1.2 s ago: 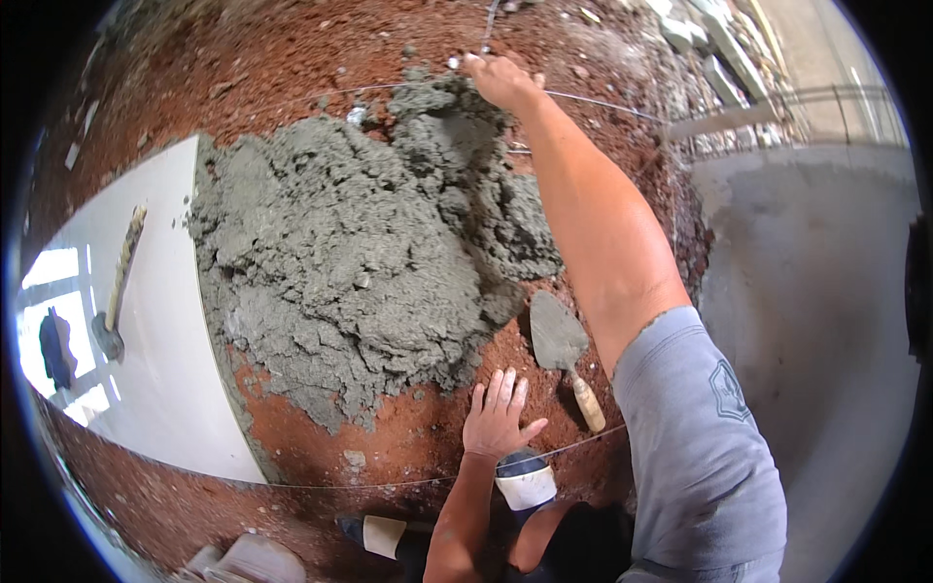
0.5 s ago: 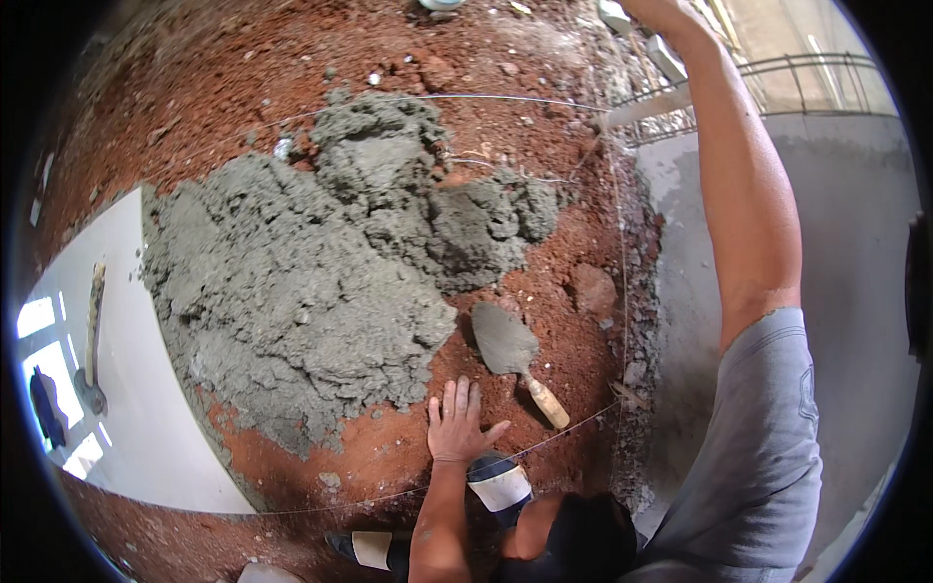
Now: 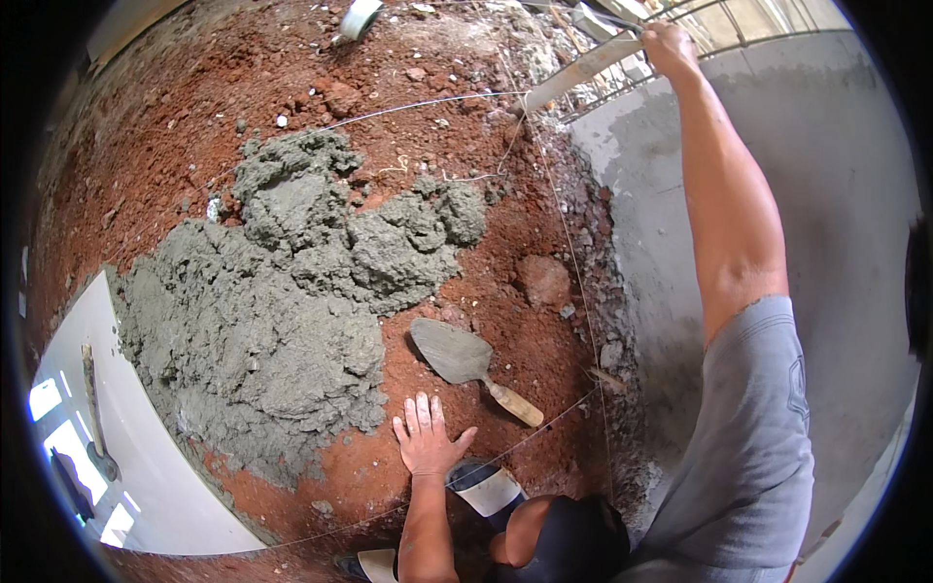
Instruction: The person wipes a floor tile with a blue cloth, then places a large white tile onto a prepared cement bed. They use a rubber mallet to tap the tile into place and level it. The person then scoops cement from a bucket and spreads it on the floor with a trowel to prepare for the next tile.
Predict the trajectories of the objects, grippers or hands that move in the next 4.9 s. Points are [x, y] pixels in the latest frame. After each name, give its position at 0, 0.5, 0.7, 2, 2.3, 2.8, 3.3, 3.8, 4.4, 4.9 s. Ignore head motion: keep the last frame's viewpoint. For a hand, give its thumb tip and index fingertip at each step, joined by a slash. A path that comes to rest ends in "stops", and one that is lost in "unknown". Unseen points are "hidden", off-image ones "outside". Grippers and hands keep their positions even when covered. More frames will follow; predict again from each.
steel trowel with wooden handle: [466, 364] [466, 364] [466, 364] [381, 340] [376, 247] [382, 191] [327, 320] [239, 238] [249, 287] [180, 299]
spool of white string: [357, 20] [329, 21] stops
left hand: [470, 430]/[432, 399] [472, 429]/[432, 399] [474, 430]/[434, 397] [475, 421]/[440, 389] [473, 421]/[438, 389] [425, 447]/[410, 431] [241, 478]/[223, 485] [248, 459]/[228, 458] [265, 453]/[244, 450] [266, 451]/[244, 447]
right hand: [640, 33]/[642, 34] [508, 325]/[523, 297] [496, 391]/[508, 365] [441, 353]/[457, 331] [415, 273]/[440, 261] [418, 208]/[436, 207] [372, 307]/[386, 286] [275, 253]/[293, 235] [250, 326]/[267, 315] [184, 332]/[209, 325]

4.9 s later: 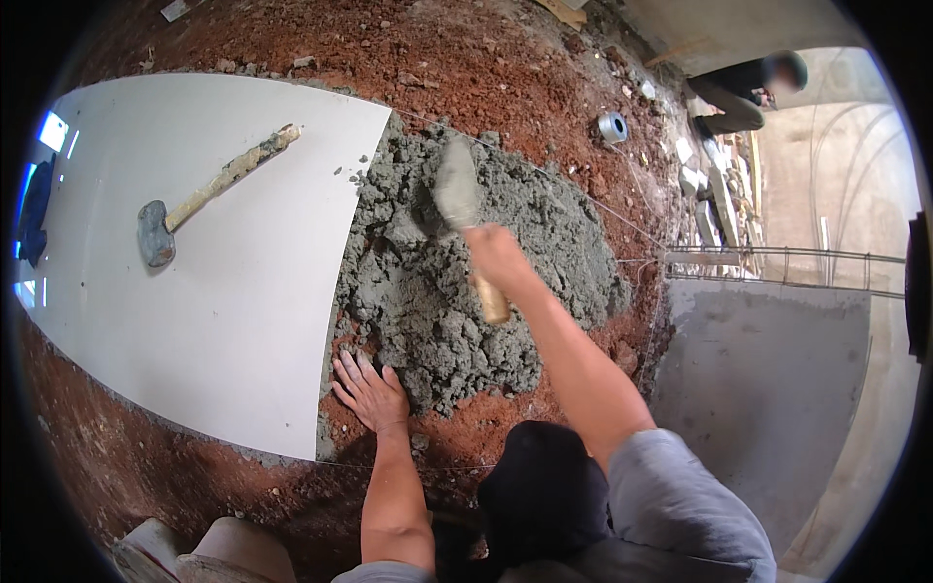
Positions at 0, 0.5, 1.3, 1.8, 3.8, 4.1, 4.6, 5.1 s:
steel trowel with wooden handle: [464, 208] [568, 221] [577, 241] [454, 261] [428, 238] [507, 194] [494, 189] [545, 231]
right hand: [469, 234]/[475, 246] [579, 243]/[579, 243] [584, 265]/[594, 268] [494, 292]/[515, 291] [446, 240]/[460, 253] [533, 220]/[543, 222] [524, 222]/[532, 227] [559, 265]/[573, 263]

